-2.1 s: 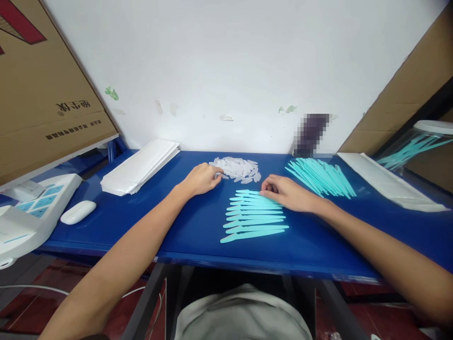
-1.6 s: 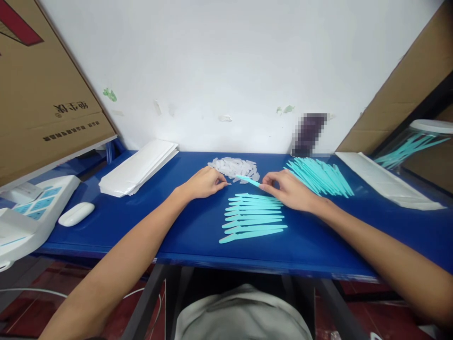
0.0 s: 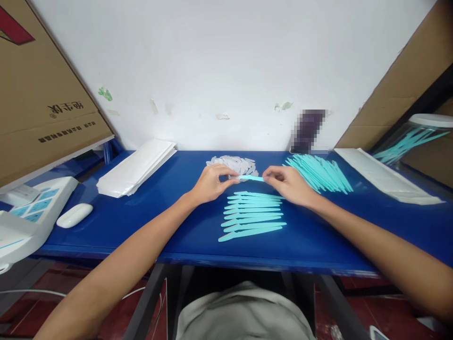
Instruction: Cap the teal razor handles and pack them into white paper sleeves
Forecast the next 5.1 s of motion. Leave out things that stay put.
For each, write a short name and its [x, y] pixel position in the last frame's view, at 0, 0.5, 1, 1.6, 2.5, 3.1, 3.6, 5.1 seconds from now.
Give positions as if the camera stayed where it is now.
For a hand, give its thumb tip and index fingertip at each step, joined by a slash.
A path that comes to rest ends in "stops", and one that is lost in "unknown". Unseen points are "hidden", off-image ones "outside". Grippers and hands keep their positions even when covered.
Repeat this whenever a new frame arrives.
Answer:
teal razor handle: [256, 194] [256, 194] [256, 194] [256, 194] [263, 190] [256, 179] [256, 184] hidden
translucent razor cap: hidden hidden hidden [216, 173] [229, 184] [234, 178] [243, 183] hidden
left hand: [241, 180]/[239, 177] [240, 180]/[239, 177] [242, 184]/[242, 180] [213, 173]/[218, 171] [228, 185]/[229, 185] [233, 181]/[231, 178] [243, 185]/[242, 183] [227, 177]/[230, 176]
right hand: [265, 178]/[264, 183] [267, 178]/[266, 182] [265, 179]/[264, 183] [262, 183]/[262, 187] [266, 192]/[272, 196] [266, 179]/[266, 182] [263, 182]/[262, 185] [268, 197]/[272, 199]

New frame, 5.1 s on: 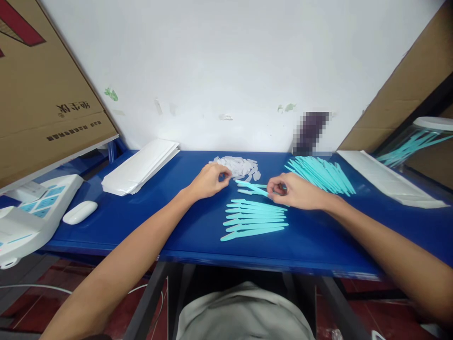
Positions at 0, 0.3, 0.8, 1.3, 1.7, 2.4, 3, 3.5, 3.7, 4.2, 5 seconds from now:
teal razor handle: [258, 190] [256, 177] [256, 176] [256, 175] [257, 175] [258, 187] hidden hidden hidden hidden hidden
teal razor handle: [256, 204] [256, 204] [256, 204] [256, 204] [256, 204] [256, 204] [256, 204] [258, 200] [265, 183] [256, 176] [259, 188]
translucent razor cap: hidden hidden hidden hidden hidden hidden [231, 188] [232, 193] [233, 180] [233, 171] hidden
left hand: [230, 178]/[233, 177] [232, 164]/[228, 165] [230, 163]/[228, 166] [229, 163]/[228, 165] [230, 162]/[227, 164] [232, 179]/[246, 175] [229, 186]/[230, 189] [233, 194]/[228, 192] [233, 183]/[229, 182] [233, 174]/[231, 170] [224, 182]/[225, 177]
right hand: [270, 198]/[274, 200] [267, 185]/[268, 186] [269, 179]/[269, 182] [270, 178]/[270, 181] [270, 177]/[271, 181] [273, 187]/[275, 191] [264, 200]/[266, 199] [270, 204]/[274, 206] [267, 187]/[271, 190] [268, 177]/[268, 182] [270, 186]/[271, 190]

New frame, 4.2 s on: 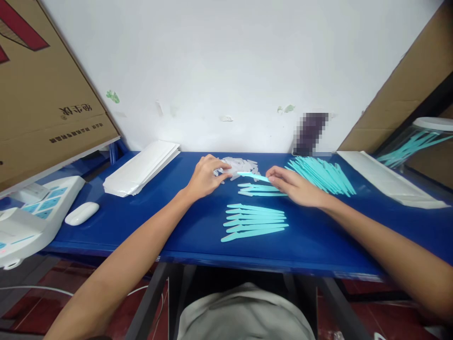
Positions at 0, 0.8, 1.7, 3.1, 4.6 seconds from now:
teal razor handle: [256, 177] [259, 188] hidden hidden hidden
teal razor handle: [255, 209] [255, 209] [254, 207] [256, 174] hidden
translucent razor cap: hidden hidden [229, 184] [232, 166] hidden
left hand: [233, 174]/[231, 171] [225, 183]/[225, 178] [224, 186]/[229, 187] [231, 167]/[229, 165] [228, 184]/[226, 184]
right hand: [268, 178]/[268, 183] [270, 186]/[271, 191] [269, 209]/[267, 209] [267, 177]/[270, 183] [267, 211]/[270, 212]

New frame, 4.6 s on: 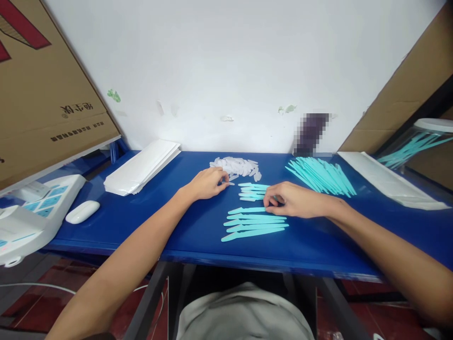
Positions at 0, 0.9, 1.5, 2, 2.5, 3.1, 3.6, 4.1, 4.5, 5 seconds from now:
teal razor handle: [253, 211] [256, 173] [255, 172] [255, 173] [256, 179] [256, 186] hidden hidden hidden hidden
teal razor handle: [256, 217] [256, 217] [256, 217] [256, 217] [256, 217] [256, 217] [256, 217] [256, 217] [253, 216] [259, 175]
translucent razor cap: [230, 184] [230, 163] [227, 163] [233, 169] [241, 177] [244, 181] hidden hidden hidden hidden
left hand: [228, 184]/[227, 184] [229, 167]/[232, 163] [228, 165]/[228, 161] [233, 169]/[231, 170] [238, 177]/[240, 179] [241, 177]/[242, 179] [223, 167]/[216, 183] [228, 170]/[228, 181] [232, 179]/[231, 180] [227, 179]/[227, 181]
right hand: [267, 211]/[270, 212] [270, 179]/[272, 183] [269, 178]/[269, 180] [270, 178]/[269, 181] [269, 179]/[268, 182] [264, 191]/[264, 195] [274, 187]/[278, 192] [264, 212]/[263, 209] [267, 216]/[267, 217] [270, 180]/[269, 183]

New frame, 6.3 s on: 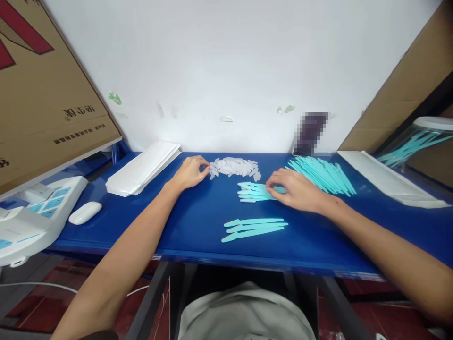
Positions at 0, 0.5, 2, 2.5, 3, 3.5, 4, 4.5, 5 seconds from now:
teal razor handle: [254, 222] [252, 216] [257, 176] [259, 185] hidden hidden hidden hidden hidden
teal razor handle: [257, 227] [257, 227] [257, 227] [257, 227] [257, 227] [256, 225] [259, 190] [259, 183] [260, 183]
translucent razor cap: hidden [211, 170] [234, 172] [246, 182] hidden hidden hidden hidden hidden
translucent razor cap: hidden hidden hidden hidden [216, 177] [222, 181] [225, 177] [233, 171] [234, 171]
left hand: [208, 168]/[211, 169] [210, 166]/[211, 173] [235, 176]/[234, 171] [245, 183]/[245, 180] [213, 177]/[215, 174] [220, 183]/[219, 183] [226, 174]/[226, 178] [234, 170]/[233, 174] [234, 168]/[233, 173]
right hand: [269, 190]/[269, 194] [266, 217]/[265, 219] [272, 178]/[274, 183] [266, 183]/[272, 189] [271, 195]/[279, 198] [271, 226]/[270, 223] [275, 202]/[282, 205] [278, 192]/[286, 194] [279, 191]/[287, 194]

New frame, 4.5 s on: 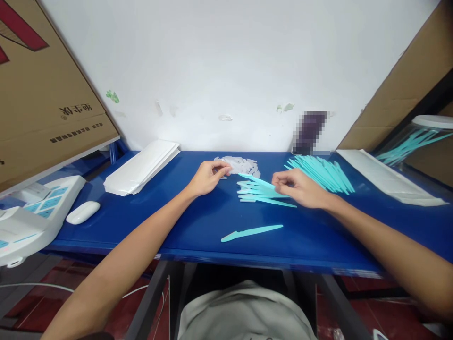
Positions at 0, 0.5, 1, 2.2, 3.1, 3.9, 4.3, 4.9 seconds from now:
teal razor handle: [253, 231] [253, 231] [253, 231] [250, 202] [252, 172] [258, 170] [256, 172] [256, 173]
translucent razor cap: [232, 170] [233, 170] [241, 178] hidden hidden hidden hidden hidden
translucent razor cap: hidden hidden hidden [224, 179] [220, 175] [232, 165] [236, 168] [239, 172]
left hand: [233, 169]/[232, 172] [233, 167]/[232, 172] [239, 172]/[238, 177] [221, 180]/[223, 180] [216, 179]/[216, 180] [228, 164]/[233, 164] [230, 166]/[235, 166] [235, 171]/[241, 172]
right hand: [277, 190]/[285, 193] [278, 189]/[286, 192] [269, 195]/[275, 199] [264, 203]/[266, 208] [268, 172]/[264, 177] [268, 173]/[264, 181] [267, 176]/[263, 184] [267, 176]/[265, 185]

